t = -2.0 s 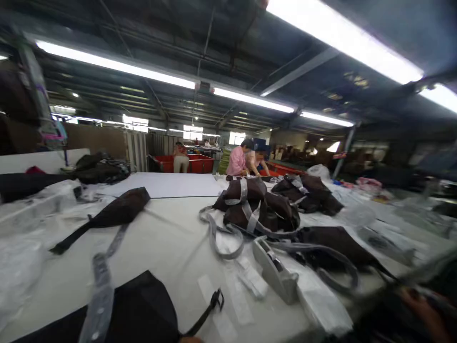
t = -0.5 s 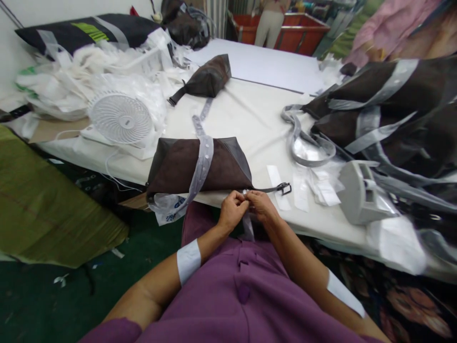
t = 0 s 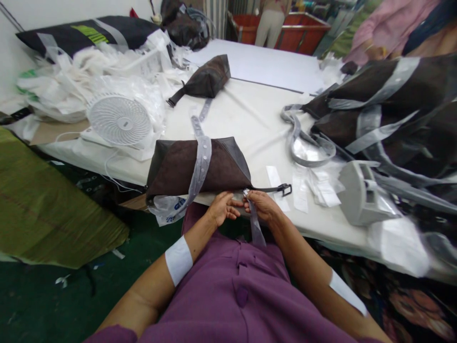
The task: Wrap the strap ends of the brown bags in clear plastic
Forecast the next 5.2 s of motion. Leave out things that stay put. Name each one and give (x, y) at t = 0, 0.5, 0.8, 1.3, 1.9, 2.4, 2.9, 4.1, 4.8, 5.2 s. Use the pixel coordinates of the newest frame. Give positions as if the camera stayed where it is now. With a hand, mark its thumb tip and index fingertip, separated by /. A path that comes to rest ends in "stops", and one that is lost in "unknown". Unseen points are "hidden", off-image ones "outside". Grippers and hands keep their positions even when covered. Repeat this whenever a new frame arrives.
clear plastic sleeve: (254, 221) (259, 219) (259, 219) (258, 219) (260, 220) (259, 221) (253, 206) (258, 223) (257, 225) (247, 209)
left hand: (236, 195)/(238, 194) (239, 201)/(242, 195) (239, 198)/(243, 200) (239, 196)/(240, 199) (239, 206)/(240, 205) (239, 202)/(236, 203) (243, 195)/(239, 196) (237, 199)/(241, 199) (244, 205)/(240, 209) (246, 205)/(242, 209)
right hand: (244, 196)/(246, 198) (247, 196)/(248, 197) (248, 196)/(248, 197) (247, 196)/(248, 197) (247, 197)/(249, 198) (247, 197)/(249, 198) (250, 197)/(250, 202) (249, 203)/(250, 203) (248, 203)/(250, 210) (247, 204)/(247, 211)

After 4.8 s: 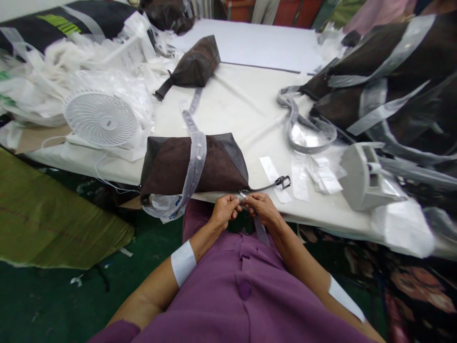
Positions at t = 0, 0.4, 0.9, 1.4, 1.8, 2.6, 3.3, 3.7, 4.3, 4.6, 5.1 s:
brown bag with straps: (194, 165) (194, 165) (194, 165) (194, 165) (194, 165) (200, 160) (329, 61) (367, 73) (344, 80) (342, 86) (368, 74)
clear plastic sleeve: (256, 219) (244, 203) (247, 200) (245, 200) (242, 214) hidden hidden hidden hidden hidden hidden
left hand: (242, 199)/(238, 204) (243, 199)/(239, 204) (245, 199)/(249, 196) (235, 200)/(241, 192) (223, 207)/(230, 202) unknown
right hand: (245, 198)/(247, 204) (245, 198)/(244, 205) (248, 199)/(246, 201) (246, 204)/(243, 197) (238, 194)/(233, 197) (248, 181)/(246, 192) (391, 99)/(370, 118) (368, 108)/(358, 115) (304, 107)/(300, 101) (316, 107)/(311, 100) (327, 98)/(327, 96)

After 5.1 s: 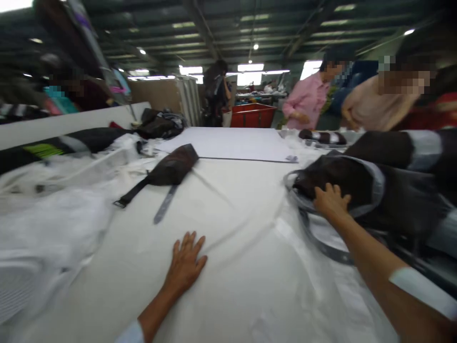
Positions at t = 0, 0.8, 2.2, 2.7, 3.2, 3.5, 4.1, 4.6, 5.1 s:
brown bag with straps: (350, 186) (365, 198) stops
brown bag with straps: (174, 166) (172, 165) hidden (184, 195) (208, 267) (200, 268) (200, 292) (190, 299) outside
left hand: (202, 257)/(204, 239) (158, 214)/(162, 212) unknown
right hand: (313, 201)/(311, 195) (219, 283)/(216, 258) (236, 275)/(230, 261) (239, 268)/(236, 253) (255, 291)/(253, 289) (243, 300)/(245, 294) outside outside outside

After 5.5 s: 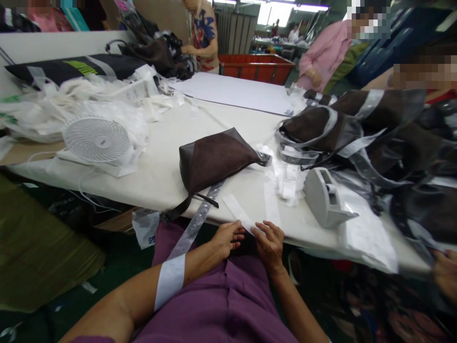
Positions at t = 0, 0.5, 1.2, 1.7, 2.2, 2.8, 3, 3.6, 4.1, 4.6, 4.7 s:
clear plastic sleeve: (240, 213) (238, 233) (245, 234) (242, 238) (233, 228) (237, 228) (238, 229) (239, 229) (237, 230) (236, 222) (237, 221)
left hand: (240, 223)/(241, 227) (236, 221)/(234, 225) (243, 234)/(241, 238) (236, 231)/(237, 222) (230, 231)/(236, 226) (228, 232)/(234, 226) (231, 232)/(236, 228) (233, 223)/(233, 227) (235, 226)/(230, 231) (206, 198)/(203, 199) (210, 195)/(207, 199)
right hand: (257, 233)/(251, 230) (251, 258)/(242, 255) (249, 233)/(246, 230) (245, 229)/(249, 234) (236, 229)/(238, 233) (236, 230)/(240, 236) (238, 231)/(242, 236) (234, 237)/(239, 219) (234, 233)/(234, 224) (237, 225)/(237, 217) (237, 225)/(237, 217)

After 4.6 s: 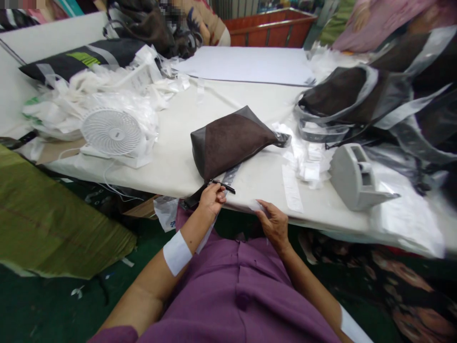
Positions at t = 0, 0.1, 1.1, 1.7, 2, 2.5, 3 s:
clear plastic sleeve: (256, 207) (256, 206) (249, 206) (246, 219) (239, 211) (242, 215) (243, 214)
left hand: (223, 184)/(220, 186) (227, 181)/(224, 185) (236, 194)/(232, 196) (233, 202)/(232, 201) stops
right hand: (257, 210)/(256, 202) (258, 210)/(257, 202) (247, 208)/(248, 200) (238, 201)/(238, 194) (234, 201)/(236, 194) (236, 198)/(237, 197) (234, 203)/(232, 192)

